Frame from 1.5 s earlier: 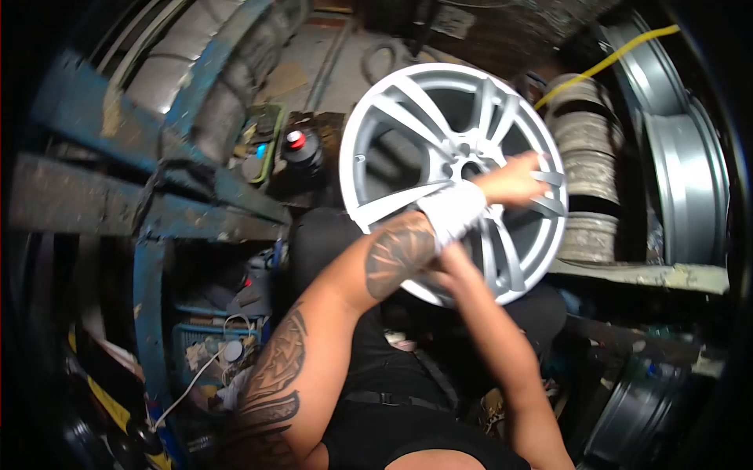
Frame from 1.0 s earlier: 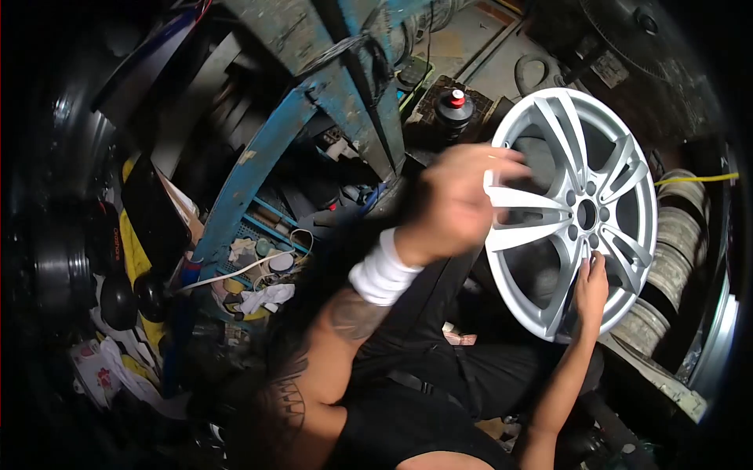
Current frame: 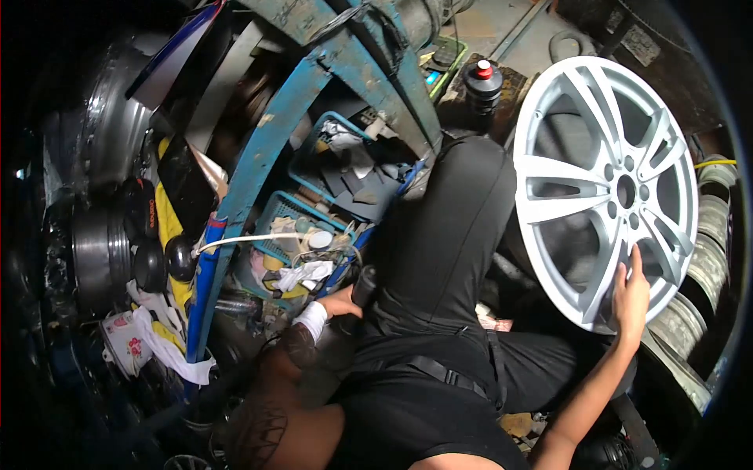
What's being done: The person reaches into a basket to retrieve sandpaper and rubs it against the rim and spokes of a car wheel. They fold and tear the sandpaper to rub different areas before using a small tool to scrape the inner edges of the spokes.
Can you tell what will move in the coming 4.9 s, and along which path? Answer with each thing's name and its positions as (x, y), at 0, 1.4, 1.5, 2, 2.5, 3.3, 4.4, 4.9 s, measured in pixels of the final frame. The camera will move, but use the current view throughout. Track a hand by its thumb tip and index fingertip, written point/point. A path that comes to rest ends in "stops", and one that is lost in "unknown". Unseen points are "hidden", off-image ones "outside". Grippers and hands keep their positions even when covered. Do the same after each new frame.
black bottle with red cap: (365, 286) (271, 257) stops
left hand: (364, 316)/(372, 287) (307, 204)/(304, 205) (322, 188)/(315, 178) (352, 156)/(346, 137) (336, 168)/(330, 156) (296, 167)/(293, 159) (358, 172)/(351, 163) (348, 167)/(347, 151)

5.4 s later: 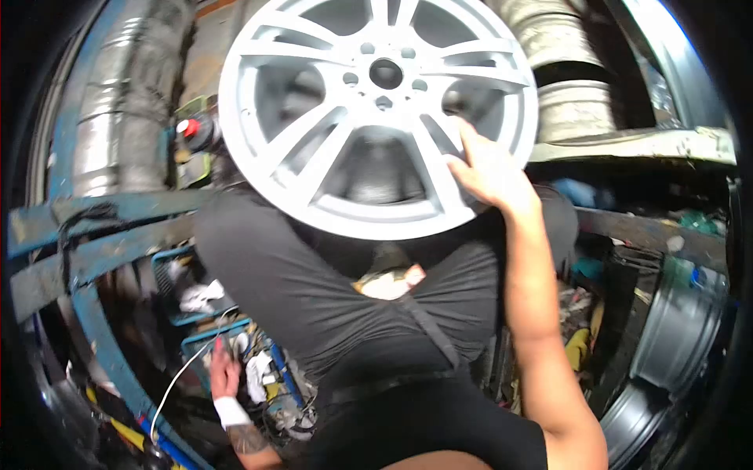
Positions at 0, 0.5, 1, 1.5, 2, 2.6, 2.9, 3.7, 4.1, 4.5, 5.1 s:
silver alloy car wheel: (380, 94) (418, 85) (418, 85) (391, 91) (398, 87) (394, 87) (408, 87) (400, 90) (392, 97) stops
small gray sandpaper piece: hidden (320, 287) (456, 145) (426, 194) (358, 237) (392, 248) (388, 252) (397, 250) (382, 253) (347, 247) (363, 251)
left hand: (226, 355)/(224, 343) (304, 282)/(308, 259) (388, 276)/(374, 214) (357, 279)/(354, 227) (361, 35)/(359, 16) (327, 45)/(328, 37) (347, 42)/(353, 39) (330, 75)/(335, 75) (330, 174)/(343, 164) (300, 188)/(305, 184) (322, 205)/(337, 196)
right hand: (452, 160)/(457, 122) (400, 272)/(368, 214) (446, 145)/(453, 134) (448, 204)/(428, 171) (377, 257)/(369, 221) (395, 267)/(393, 230) (392, 267)/(387, 233) (401, 266)/(399, 231) (393, 270)/(389, 235) (362, 264)/(358, 228) (379, 263)/(369, 229)

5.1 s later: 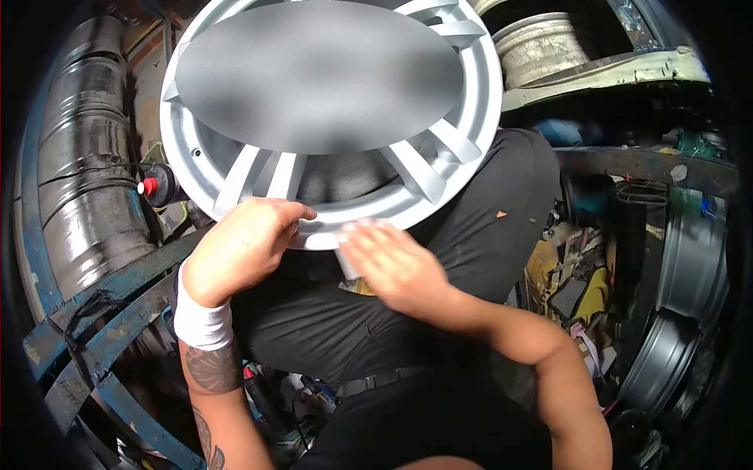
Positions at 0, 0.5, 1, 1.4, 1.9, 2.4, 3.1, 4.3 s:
silver alloy car wheel: (329, 94) (327, 92) (321, 85) (298, 87) (290, 88) (281, 90) (281, 92) (292, 95)
small gray sandpaper piece: (348, 261) (444, 241) (413, 233) (365, 238) (323, 221) (356, 219) hidden (337, 243)
left hand: (291, 230)/(304, 214) (409, 271)/(408, 209) (353, 269)/(341, 226) (260, 193)/(254, 174) (278, 148)/(273, 121) (262, 117)/(253, 97) (260, 102)/(248, 85) (272, 115)/(262, 93)
right hand: (369, 268)/(348, 238) (444, 252)/(459, 248) (416, 256)/(405, 221) (382, 252)/(361, 224) (326, 240)/(334, 228) (352, 229)/(359, 224) (333, 228)/(357, 235) (347, 258)/(334, 232)

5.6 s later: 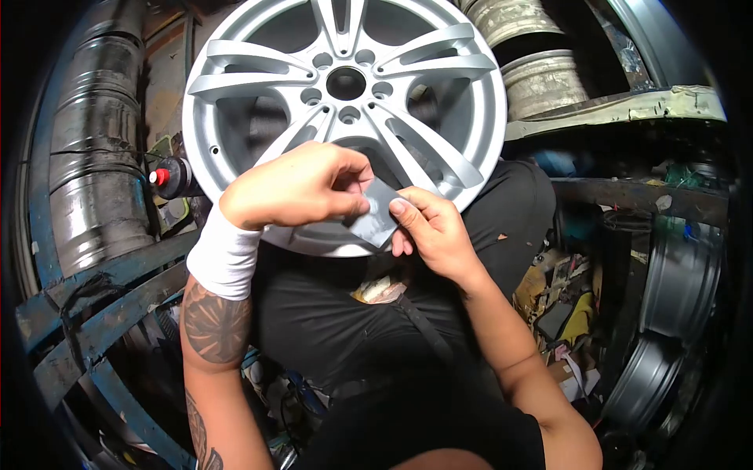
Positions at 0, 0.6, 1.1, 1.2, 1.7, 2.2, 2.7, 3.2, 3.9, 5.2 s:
silver alloy car wheel: (345, 101) (333, 103) (325, 101) (325, 101) (322, 103) (320, 104) (320, 105) (323, 105) (335, 109) (333, 113)
small gray sandpaper piece: (375, 214) (380, 236) hidden hidden hidden (379, 237) (325, 250) (354, 269) (366, 250) (338, 250)
left hand: (360, 205)/(359, 190) (316, 133)/(315, 113) (325, 128)/(324, 108) (330, 130)/(328, 110) (325, 128)/(323, 108) (327, 132)/(323, 112) (301, 101)/(296, 80) (297, 115)/(293, 94) (301, 123)/(297, 102) (300, 158)/(297, 145)
right hand: (391, 207)/(380, 214) (400, 240)/(380, 225) (373, 254)/(370, 247) (357, 253)/(355, 245) (362, 250)/(366, 244) (391, 243)/(382, 237) (349, 254)/(339, 239) (359, 273)/(347, 250) (360, 272)/(353, 247) (355, 272)/(341, 257)

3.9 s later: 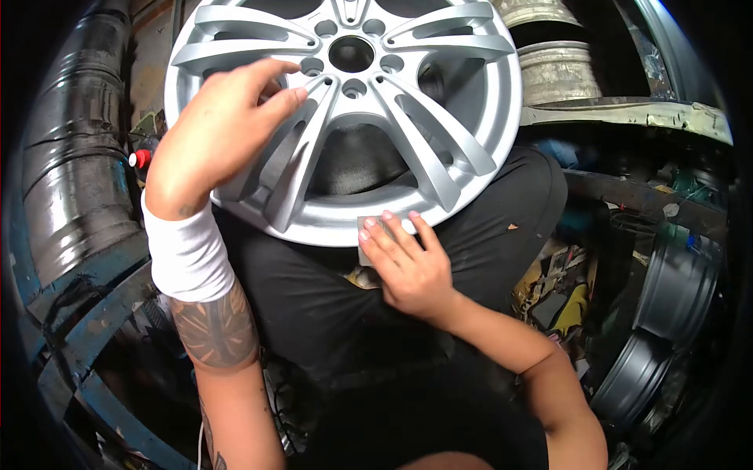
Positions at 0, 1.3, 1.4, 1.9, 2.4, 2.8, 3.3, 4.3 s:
silver alloy car wheel: (346, 80) (344, 80) (343, 77) (320, 93) (336, 83) stops
small gray sandpaper piece: (369, 239) (339, 240) (314, 235) (367, 249) (339, 199) hidden hidden hidden
left hand: (304, 95)/(298, 71) (301, 136)/(297, 121) (313, 121)/(309, 106) (291, 142)/(284, 118) (196, 299)/(199, 298) (236, 301)/(225, 297) (220, 306)/(205, 306) (181, 301)/(176, 302)
right hand: (363, 263)/(356, 236) (358, 264)/(344, 248) (340, 264)/(321, 243) (395, 264)/(363, 242) (373, 188)/(361, 157) (357, 206)/(354, 193) stops

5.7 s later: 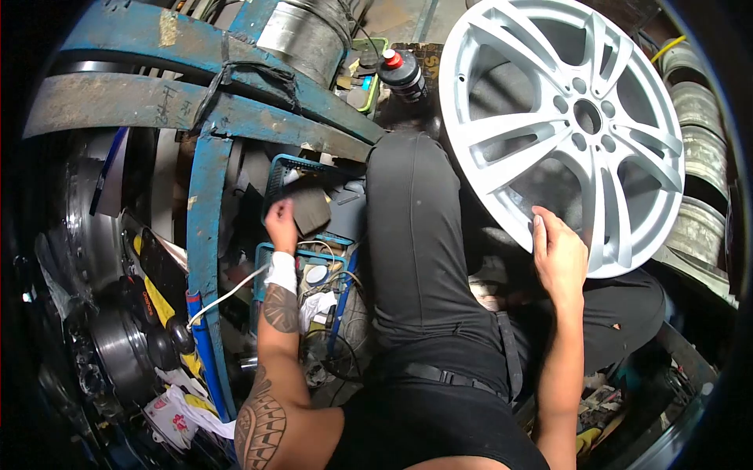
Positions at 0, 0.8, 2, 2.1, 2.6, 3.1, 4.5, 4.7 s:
larger gray sandpaper sheet: (308, 209) (591, 231) (637, 170) (635, 170) (635, 169) (633, 160) (615, 165) (619, 151)
left hand: (291, 201)/(291, 203) (575, 161)/(605, 175) (640, 148)/(631, 140) (639, 148)/(630, 140) (640, 145)/(632, 139) (637, 124)/(631, 118) (633, 130)/(618, 124) (643, 141)/(630, 99)
right hand: (540, 220)/(539, 213) (624, 209)/(579, 146) (656, 159)/(644, 149) (656, 156)/(643, 150) (662, 152)/(651, 141) (646, 152)/(632, 169) (624, 150)/(625, 162) (624, 152)/(629, 160)

